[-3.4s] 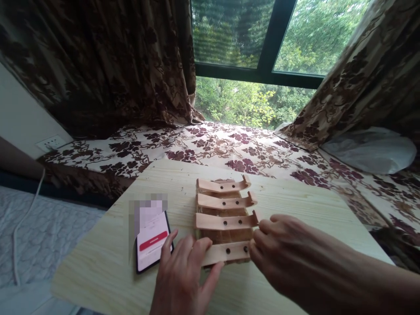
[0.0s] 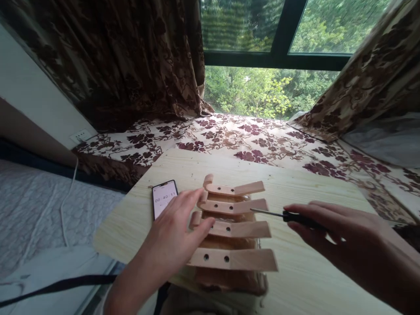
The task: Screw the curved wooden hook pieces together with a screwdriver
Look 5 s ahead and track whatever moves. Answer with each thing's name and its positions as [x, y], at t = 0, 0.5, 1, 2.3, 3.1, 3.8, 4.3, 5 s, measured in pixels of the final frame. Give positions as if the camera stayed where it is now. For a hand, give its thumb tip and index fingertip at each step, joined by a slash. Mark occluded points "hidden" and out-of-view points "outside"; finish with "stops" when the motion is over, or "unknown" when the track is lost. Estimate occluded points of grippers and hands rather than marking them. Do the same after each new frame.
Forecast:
black-handled screwdriver: [293, 218] [248, 206] hidden [233, 205] [239, 203] [241, 201] [242, 196] [219, 203]
left hand: [207, 218]/[205, 192] [212, 215]/[211, 196] [211, 228]/[209, 201] [206, 226]/[210, 200] [205, 226]/[210, 201] [204, 226]/[211, 202] [205, 225]/[210, 201] [203, 227]/[210, 207]
right hand: [296, 228]/[284, 217] [256, 208]/[258, 217] [232, 208]/[243, 215] [242, 203]/[246, 212] [247, 200]/[253, 210] [245, 198]/[256, 203] [244, 195]/[254, 200] [226, 199]/[228, 208]

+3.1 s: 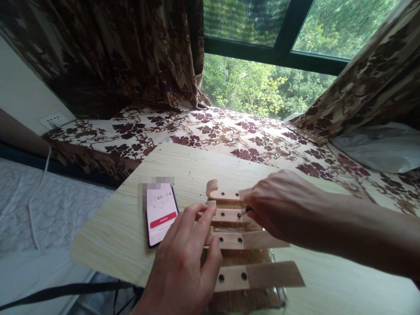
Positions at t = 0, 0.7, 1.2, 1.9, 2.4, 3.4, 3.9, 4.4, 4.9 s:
black-handled screwdriver: [248, 210] [249, 207] [251, 201] [228, 210] [222, 213] [225, 214] [226, 215] [230, 204] hidden
right hand: [257, 207]/[265, 219] [255, 205]/[266, 210] [253, 201]/[264, 206] [237, 206]/[239, 216] [228, 206]/[232, 217] [225, 210]/[236, 223] [233, 212]/[247, 220] [231, 206]/[240, 207] [227, 219]/[237, 224]

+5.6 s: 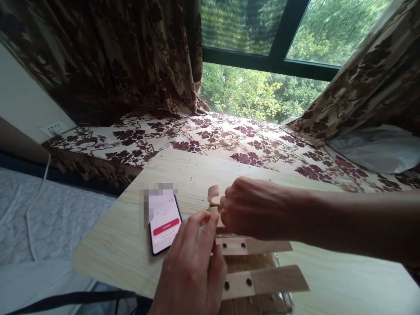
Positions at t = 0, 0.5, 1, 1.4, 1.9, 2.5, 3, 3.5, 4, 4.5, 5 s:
wooden hook rack assembly: [243, 249] [245, 249] [246, 249] [247, 250] [252, 235] [251, 233] [252, 234] stops
black-handled screwdriver: hidden [232, 217] [237, 204] [256, 211] [258, 204] [256, 203] [254, 206] [256, 206] [259, 202] [268, 195] [266, 227]
left hand: [217, 245]/[222, 213] [217, 245]/[221, 213] [217, 243]/[216, 212] [235, 278]/[220, 229] [231, 252]/[233, 216] [224, 242]/[223, 211] [223, 245]/[221, 211] [219, 245]/[220, 212] [218, 244]/[221, 211] stops
right hand: [230, 216]/[243, 225] [239, 211]/[236, 216] [240, 208]/[245, 212] [271, 209]/[270, 218] [272, 205]/[278, 218] [266, 197]/[272, 207] [264, 199]/[265, 207] [264, 199]/[267, 206] [265, 197]/[269, 205] [274, 199]/[278, 200] [276, 222]/[285, 236]

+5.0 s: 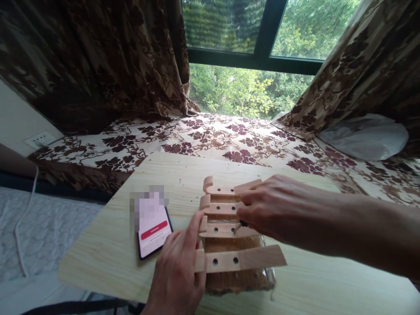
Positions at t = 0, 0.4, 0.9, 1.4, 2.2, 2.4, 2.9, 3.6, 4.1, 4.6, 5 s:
black-handled screwdriver: [242, 224] [241, 219] [241, 213] [235, 226] [240, 217] [233, 229] [244, 217] [247, 217] [233, 222] [222, 227] [218, 216]
right hand: [250, 218]/[259, 231] [239, 228]/[251, 237] [247, 212]/[248, 217] [244, 220]/[252, 232] [243, 215]/[251, 221] [242, 227]/[248, 234] [246, 217]/[253, 223] [246, 218]/[250, 219] [236, 228]/[238, 232] [233, 225]/[222, 232] [219, 214]/[224, 222]

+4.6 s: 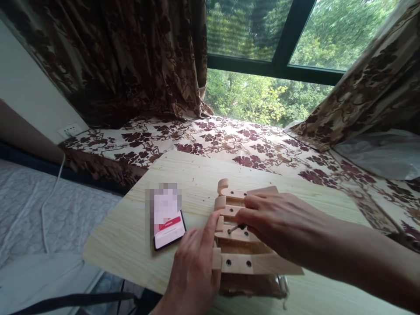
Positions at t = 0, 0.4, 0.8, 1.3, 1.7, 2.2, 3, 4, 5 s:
black-handled screwdriver: [241, 226] [236, 215] [231, 229] [238, 229] [242, 216] [233, 230] [232, 225] [232, 231] [230, 229]
right hand: [253, 225]/[241, 231] [237, 213]/[242, 221] [244, 226]/[243, 238] [247, 227]/[245, 235] [238, 218]/[242, 224] [242, 224]/[244, 233] [236, 221]/[239, 230] [240, 225]/[243, 234] [242, 227]/[247, 239]

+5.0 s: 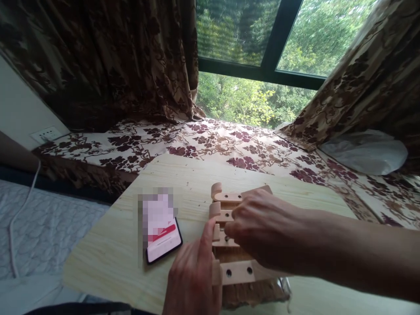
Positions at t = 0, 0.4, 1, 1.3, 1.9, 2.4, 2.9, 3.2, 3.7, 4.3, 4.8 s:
black-handled screwdriver: [230, 236] [232, 233] [236, 229] [236, 229] [235, 228] [235, 228] [230, 234] [234, 233] [235, 227] [232, 230] [233, 233]
right hand: [242, 233]/[248, 246] [241, 238]/[244, 247] [241, 229]/[238, 232] [238, 234]/[247, 248] [239, 238]/[244, 246] [243, 226]/[249, 233] [238, 229]/[252, 238] [241, 230]/[241, 236] [240, 227]/[247, 233] [241, 230]/[248, 236] [236, 243]/[246, 252]

